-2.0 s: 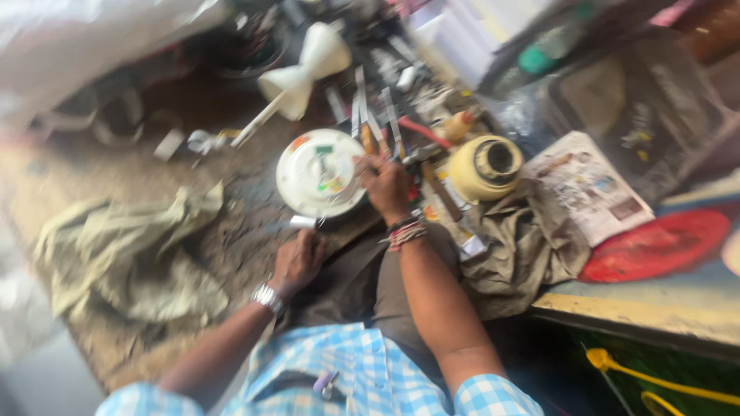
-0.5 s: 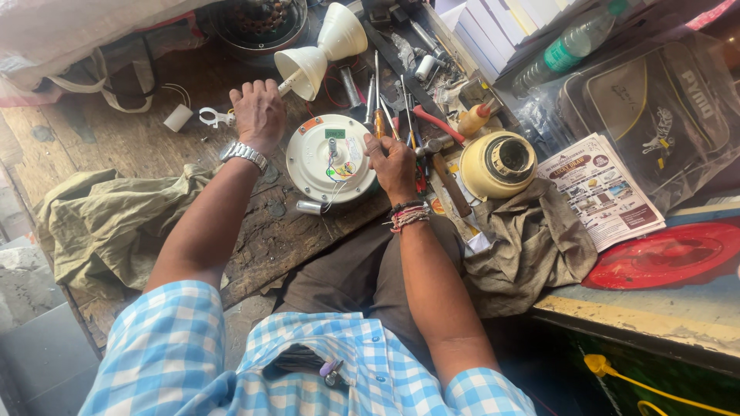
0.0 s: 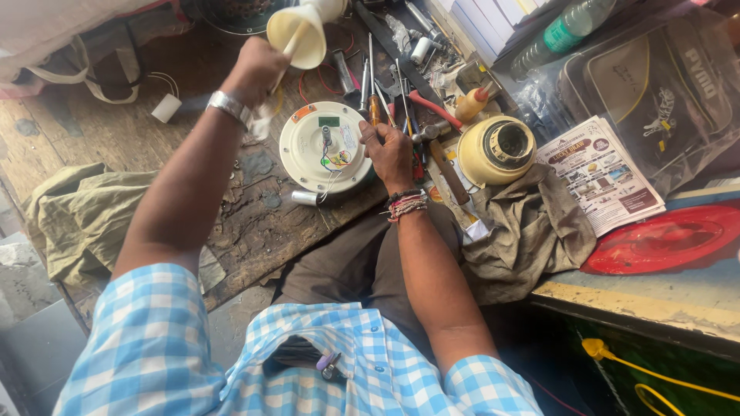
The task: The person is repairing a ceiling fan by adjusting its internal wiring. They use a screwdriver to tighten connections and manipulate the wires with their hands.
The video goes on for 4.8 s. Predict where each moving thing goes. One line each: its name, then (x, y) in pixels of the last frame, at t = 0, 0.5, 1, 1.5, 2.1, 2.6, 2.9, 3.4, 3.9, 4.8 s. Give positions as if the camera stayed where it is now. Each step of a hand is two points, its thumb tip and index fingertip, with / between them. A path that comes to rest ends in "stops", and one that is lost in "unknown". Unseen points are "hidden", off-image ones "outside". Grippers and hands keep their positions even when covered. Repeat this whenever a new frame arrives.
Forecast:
white fan downrod with two canopies: (294, 39) (344, 45) (341, 66) (326, 72) (319, 70) (310, 68) (310, 70) (312, 64) stops
left hand: (296, 50)/(287, 64) (364, 55)/(365, 66) (335, 128)/(315, 125) (324, 145)/(311, 145) (318, 148)/(318, 139) (314, 149)/(316, 138) (311, 147)/(313, 130) (154, 129)/(150, 120) (178, 136)/(178, 130) (285, 165)/(290, 157)
right hand: (362, 125)/(363, 142) (365, 131)/(357, 123) (357, 150)/(359, 148) (348, 163)/(364, 151) (330, 172)/(341, 152) (314, 171)/(320, 150) (331, 164)/(327, 149) (377, 139)/(385, 119) (389, 131)/(411, 109) (353, 152)/(366, 126)

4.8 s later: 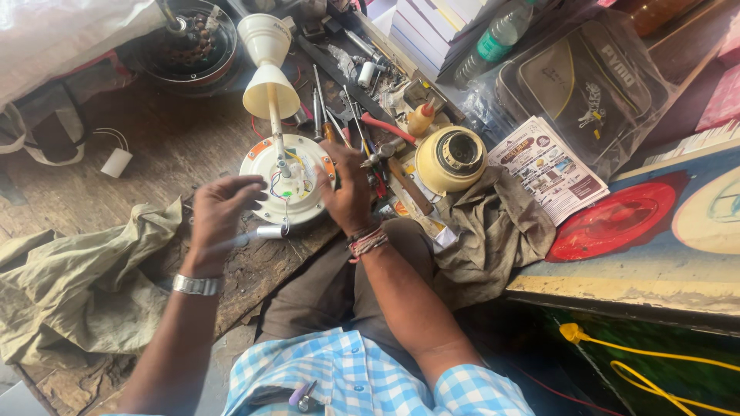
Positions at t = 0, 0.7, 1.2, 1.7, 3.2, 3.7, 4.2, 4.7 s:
silver cylindrical capacitor: (269, 231) (269, 231) (267, 231) (264, 230) (232, 230) stops
left hand: (256, 188)/(261, 180) (292, 185)/(298, 183) (298, 227)/(261, 186) (281, 231)/(254, 190) (298, 207)/(270, 189) (293, 203)/(275, 186) (288, 190)/(284, 191) (289, 189)/(286, 188)
right hand: (317, 168)/(325, 143) (304, 185)/(304, 176) (341, 152)/(345, 146) (334, 154)/(337, 148) (323, 162)/(321, 151) (307, 177)/(304, 168) (309, 175)/(308, 168) (298, 183)/(297, 173)

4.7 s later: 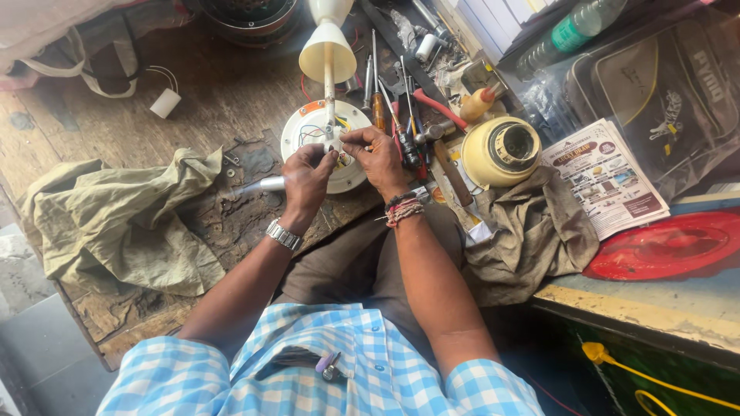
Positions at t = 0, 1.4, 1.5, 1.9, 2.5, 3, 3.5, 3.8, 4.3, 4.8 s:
left hand: (335, 152)/(331, 151) (336, 159)/(332, 154) (335, 161)/(332, 155) (336, 158)/(320, 140) (337, 152)/(330, 124) (337, 155)/(330, 122) (338, 156)/(330, 122) (341, 158)/(332, 125) stops
right hand: (344, 148)/(345, 137) (344, 149)/(346, 118) (343, 153)/(340, 129) (343, 150)/(339, 128) (344, 145)/(338, 126) (348, 142)/(339, 124) (346, 144)/(340, 126) (350, 144)/(340, 126) (340, 147)/(338, 127) (358, 140)/(362, 120)

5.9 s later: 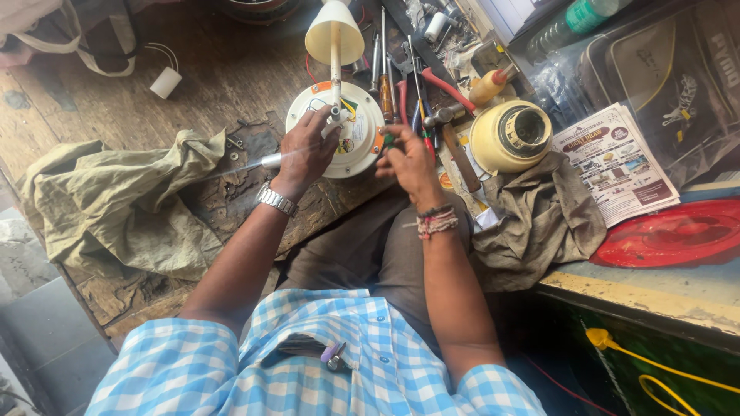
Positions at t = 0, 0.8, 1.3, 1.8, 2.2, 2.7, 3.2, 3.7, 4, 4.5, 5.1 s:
green-handled screwdriver: (388, 141) (371, 146) (360, 141) (358, 139) (364, 143) (367, 143) (366, 143) (367, 143) (368, 142) (364, 144) (363, 148)
right hand: (391, 151)/(387, 130) (364, 150)/(366, 136) (360, 150)/(362, 136) (359, 149)/(361, 135) (360, 150)/(364, 134) (365, 150)/(367, 136) (362, 149)/(365, 136) (363, 149)/(366, 136) (364, 149)/(367, 135) (359, 145)/(370, 139) (355, 149)/(369, 135)

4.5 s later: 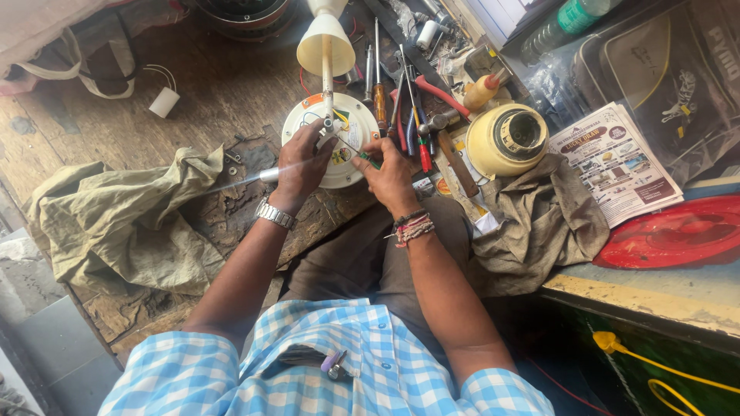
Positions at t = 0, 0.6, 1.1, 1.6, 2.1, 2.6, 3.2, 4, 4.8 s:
left hand: (337, 142)/(325, 119) (333, 141)/(323, 122) (333, 139)/(324, 120) (333, 143)/(323, 139) (338, 143)/(323, 140) (335, 140)/(320, 138) (332, 139)/(322, 117) stops

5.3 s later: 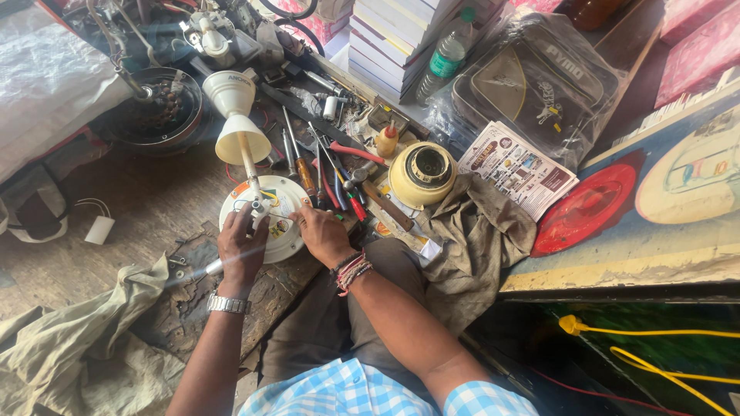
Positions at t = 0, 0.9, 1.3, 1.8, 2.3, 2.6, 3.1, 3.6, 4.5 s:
green-handled screwdriver: (293, 218) (293, 222) (294, 221) (294, 218) (333, 217) (333, 217) (333, 217) (333, 217) hidden
left hand: (266, 220)/(254, 202) (265, 219)/(252, 203) (266, 218)/(251, 201) (267, 218)/(253, 202) (267, 217)/(252, 201) (267, 220)/(253, 202) (266, 221)/(252, 201) (266, 222)/(251, 203) (261, 238)/(255, 231)
right hand: (288, 217)/(298, 214) (288, 227)/(295, 214) (286, 228)/(294, 212) (287, 222)/(297, 212) (283, 224)/(286, 216) (284, 227)/(279, 212) (281, 226)/(276, 214) (283, 226)/(279, 217) (310, 198)/(314, 200)

